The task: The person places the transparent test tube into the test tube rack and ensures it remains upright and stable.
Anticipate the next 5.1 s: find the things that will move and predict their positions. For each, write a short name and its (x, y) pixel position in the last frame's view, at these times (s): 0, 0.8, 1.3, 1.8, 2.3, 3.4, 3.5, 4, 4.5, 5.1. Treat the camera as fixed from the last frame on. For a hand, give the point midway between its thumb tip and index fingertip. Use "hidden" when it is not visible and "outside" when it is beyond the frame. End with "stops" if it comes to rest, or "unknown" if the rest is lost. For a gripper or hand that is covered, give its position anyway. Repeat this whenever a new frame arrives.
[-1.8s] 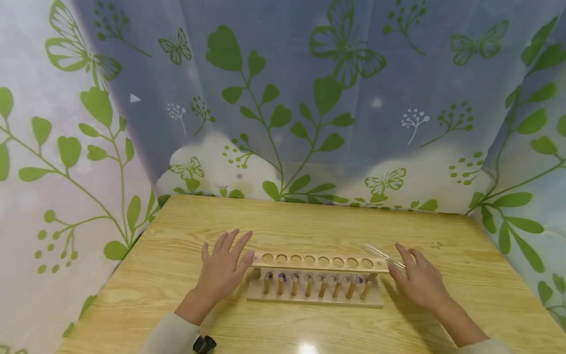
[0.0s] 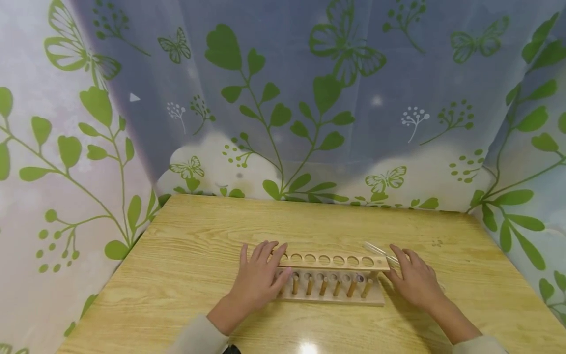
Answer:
transparent glass test tube: (389, 258) (389, 258) (389, 258) (389, 258) (389, 256) (385, 257) (384, 256) (384, 248) (386, 243) (384, 227)
right hand: (381, 254) (386, 255) (389, 254) (391, 256) (391, 259) (389, 260) (388, 259) (382, 249) (379, 243) (380, 231)

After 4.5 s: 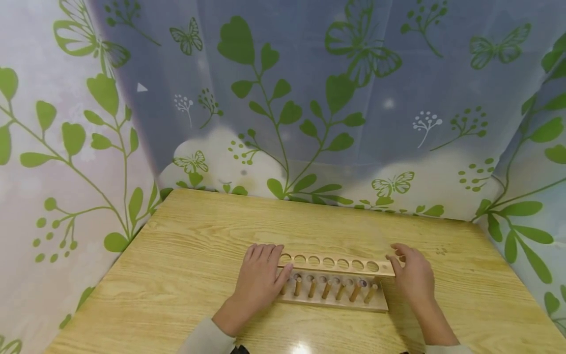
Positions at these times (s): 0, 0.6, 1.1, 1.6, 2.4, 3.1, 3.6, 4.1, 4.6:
transparent glass test tube: (393, 248) (392, 232) (394, 230) (401, 227) (408, 230) (407, 232) (405, 232) (398, 231) (398, 232)
right hand: (385, 248) (387, 236) (386, 235) (393, 232) (397, 232) (396, 232) (393, 233) (387, 235) (387, 233)

